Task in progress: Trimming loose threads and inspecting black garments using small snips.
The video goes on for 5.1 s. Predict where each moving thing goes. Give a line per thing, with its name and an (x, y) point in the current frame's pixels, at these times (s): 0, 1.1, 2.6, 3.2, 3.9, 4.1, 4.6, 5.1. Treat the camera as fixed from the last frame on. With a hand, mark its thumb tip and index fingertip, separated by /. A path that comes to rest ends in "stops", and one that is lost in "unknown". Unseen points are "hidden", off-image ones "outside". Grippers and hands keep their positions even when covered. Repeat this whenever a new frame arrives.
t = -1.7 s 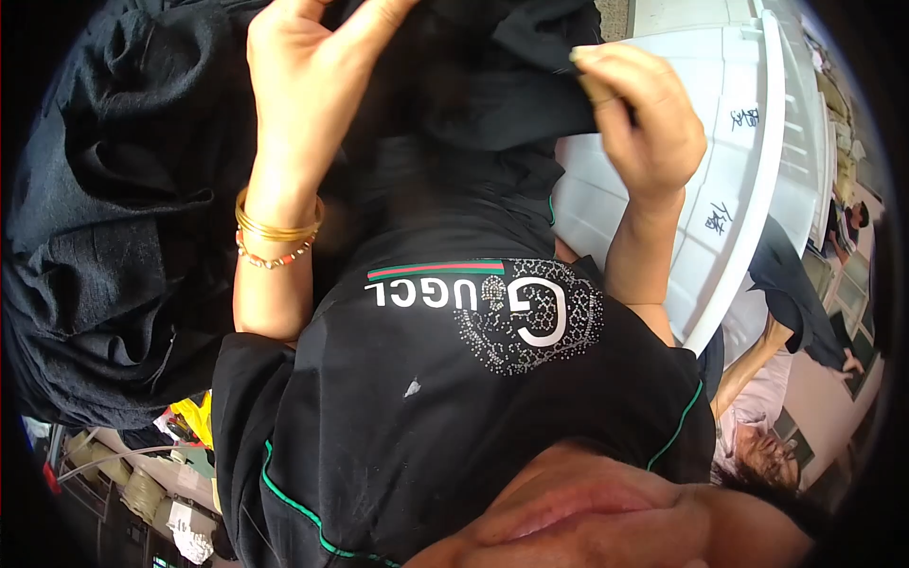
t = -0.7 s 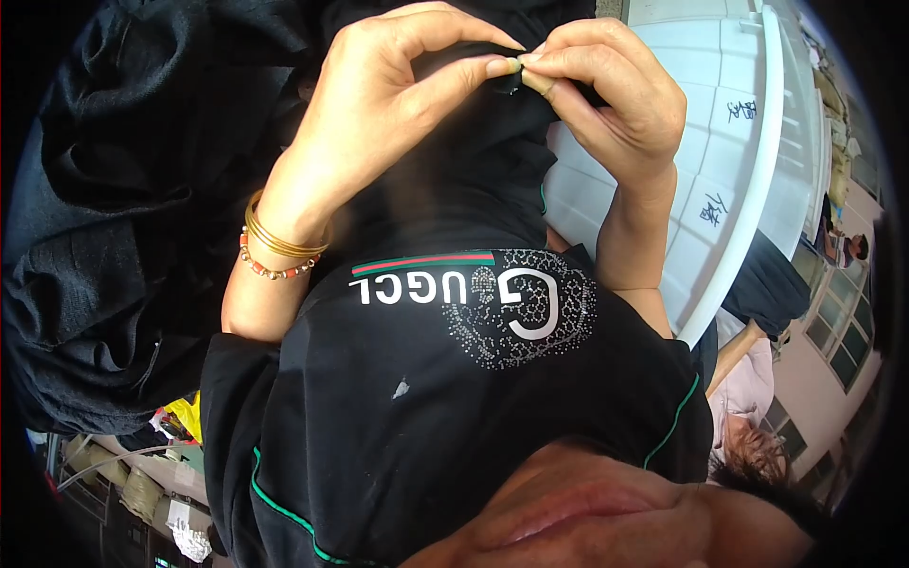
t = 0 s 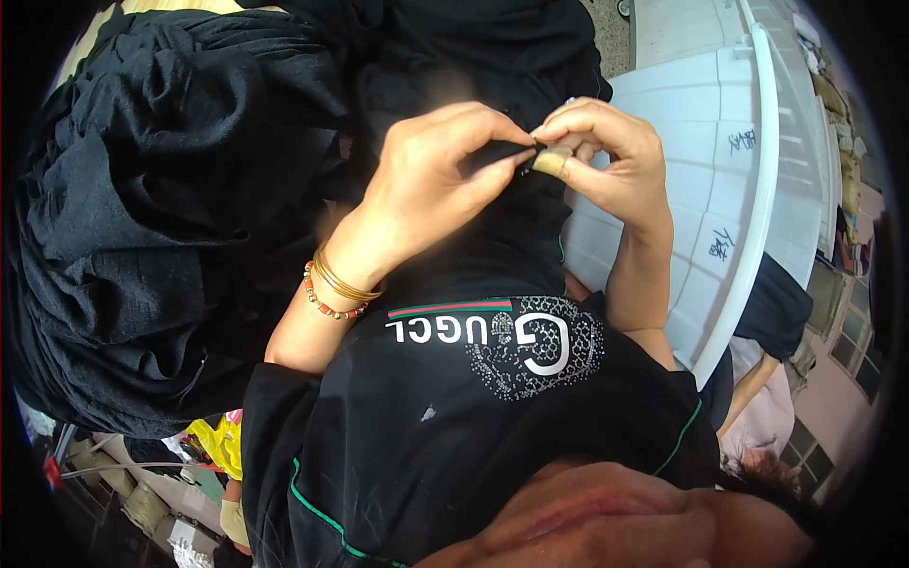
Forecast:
bundle of black garments: (476, 71) (498, 30) (488, 51) (451, 74) (478, 69) (487, 47) outside outside
left hand: (515, 161)/(520, 138) (484, 131)/(511, 126) (536, 122)/(516, 107) (492, 76)/(499, 90) (457, 45)/(483, 48) (463, 26)/(500, 31) outside outside
right hand: (544, 156)/(542, 133) (519, 145)/(525, 128) unknown

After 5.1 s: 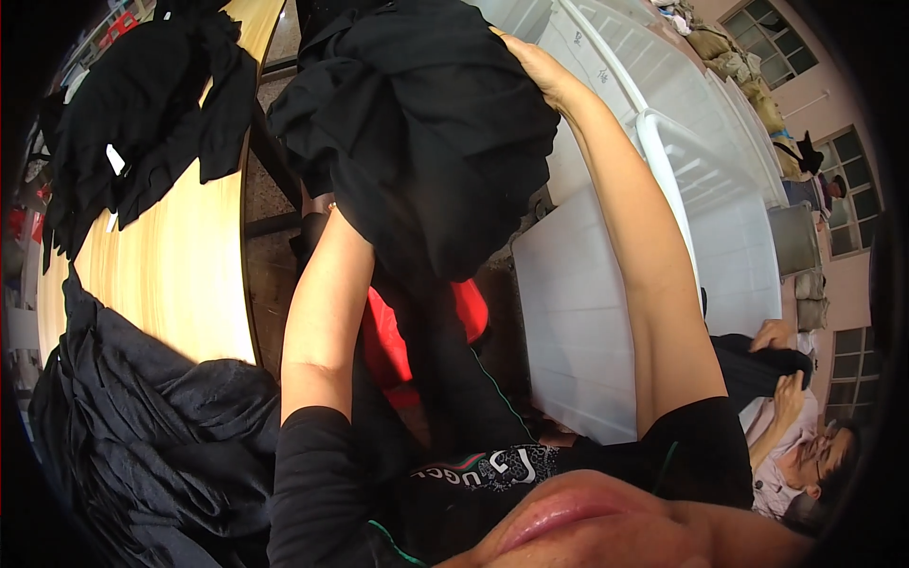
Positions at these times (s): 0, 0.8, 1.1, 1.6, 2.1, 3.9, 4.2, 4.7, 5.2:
bundle of black garments: (419, 135) (409, 109) (435, 100) (396, 125) hidden hidden hidden hidden hidden
left hand: (373, 128)/(391, 116) (373, 79)/(388, 69) (402, 52)/(414, 45) (362, 51)/(367, 49) (362, 210)/(366, 200) outside/(173, 562) outside outside outside
right hand: (493, 31)/(471, 39) outside/(445, 7) outside (493, 27)/(487, 20) (431, 241)/(432, 221) (419, 272)/(415, 249) (416, 289)/(412, 265) (408, 312)/(404, 290) outside

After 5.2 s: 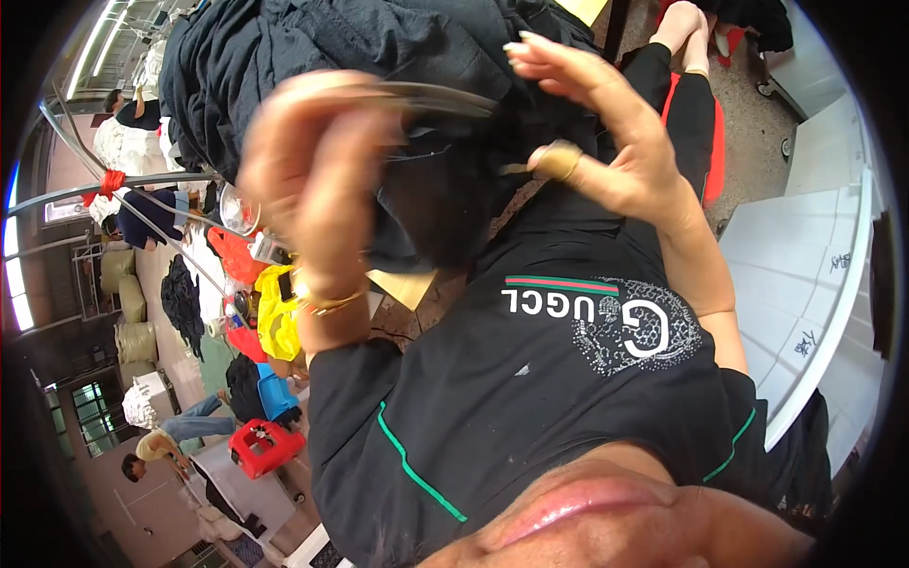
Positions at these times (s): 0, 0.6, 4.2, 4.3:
small thread snips: (433, 98) (546, 77) (801, 95) (803, 101)
black buttoned garment: (412, 128) (410, 89) (547, 37) (541, 31)
left hand: (348, 114)/(347, 94) (370, 33)/(351, 27) outside outside
right hand: (548, 152)/(543, 45) (505, 89)/(521, 76) (773, 88)/(751, 67) (778, 91)/(754, 70)

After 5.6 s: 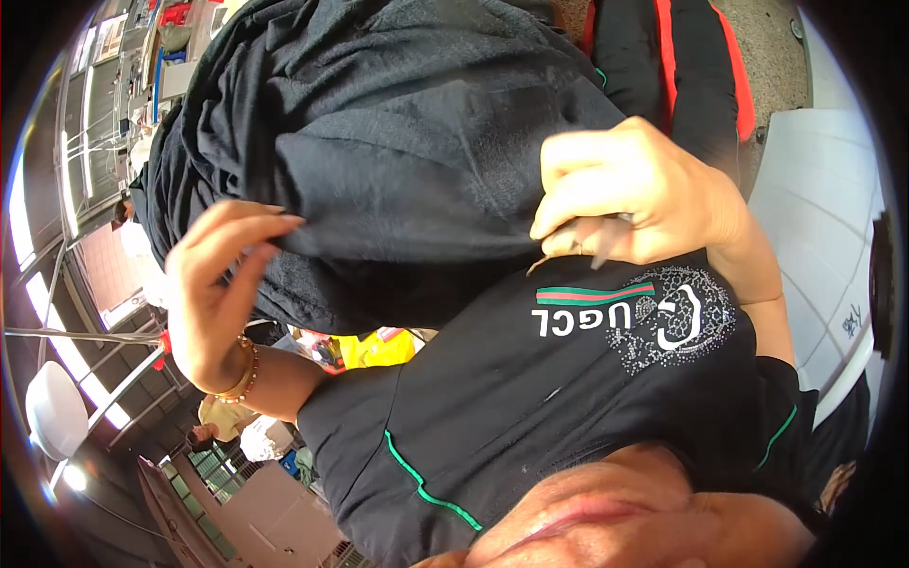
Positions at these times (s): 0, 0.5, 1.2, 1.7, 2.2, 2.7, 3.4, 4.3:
small thread snips: (594, 241) (607, 192) (583, 174) (618, 146) (625, 39) (550, 74) (587, 84) (643, 24)
black buttoned garment: (419, 170) (468, 165) (457, 191) (513, 174) (519, 130) (494, 138) (485, 149) (478, 143)
left hand: (271, 253)/(281, 227) (415, 127)/(425, 97) (386, 240)/(395, 214) (505, 158)/(534, 104) (461, 81)/(488, 60) (426, 70)/(449, 54) (471, 88)/(499, 83) (404, 79)/(427, 66)
right hand: (579, 235)/(564, 226) (576, 204)/(571, 190) (539, 198)/(552, 151) (581, 156)/(587, 143) (591, 53)/(578, 12) (554, 101)/(525, 41) (543, 113)/(554, 90) (592, 35)/(594, 0)

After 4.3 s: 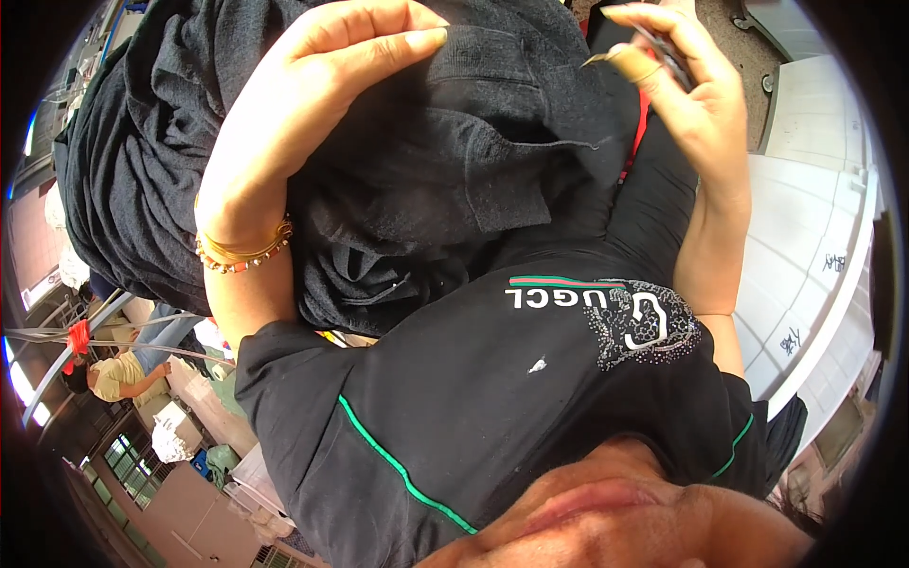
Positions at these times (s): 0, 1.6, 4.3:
small thread snips: (663, 54) (620, 60) hidden
black buttoned garment: (469, 128) (469, 141) (579, 73)
left hand: (410, 42)/(434, 37) (440, 60)/(464, 57) (384, 38)/(389, 17)
right hand: (613, 50)/(622, 21) (561, 78)/(567, 36) (740, 132)/(736, 123)

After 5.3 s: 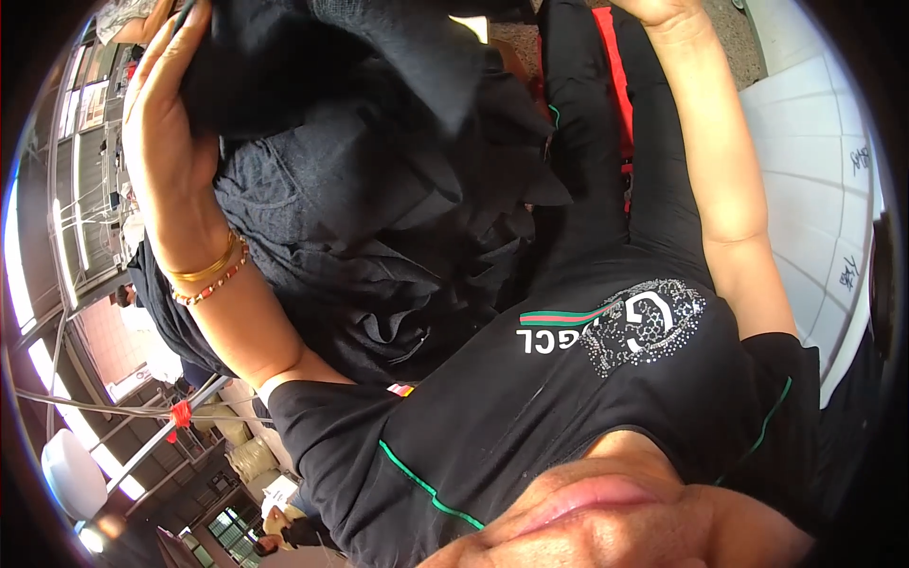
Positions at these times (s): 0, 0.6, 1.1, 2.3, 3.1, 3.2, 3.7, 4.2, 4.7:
small thread snips: hidden (596, 31) hidden (429, 144) (406, 141) (463, 116) outside (382, 119) (397, 116)
black buttoned garment: (341, 57) (414, 126) (406, 119) (384, 216) (389, 215) (385, 215) (407, 191) (381, 213) (390, 212)
left hand: (174, 45)/(193, 19) (313, 171)/(340, 156) (263, 72)/(263, 57) (328, 140)/(339, 131) (342, 131)/(356, 114) (353, 124)/(369, 110) (322, 144)/(333, 125) (324, 137)/(338, 118) (330, 144)/(343, 122)
right hand: outside outside (546, 11)/(535, 10) (429, 161)/(409, 110) (425, 152)/(397, 116) (417, 166)/(406, 111) (522, 40)/(512, 29) (411, 138)/(362, 82) (392, 138)/(352, 102)

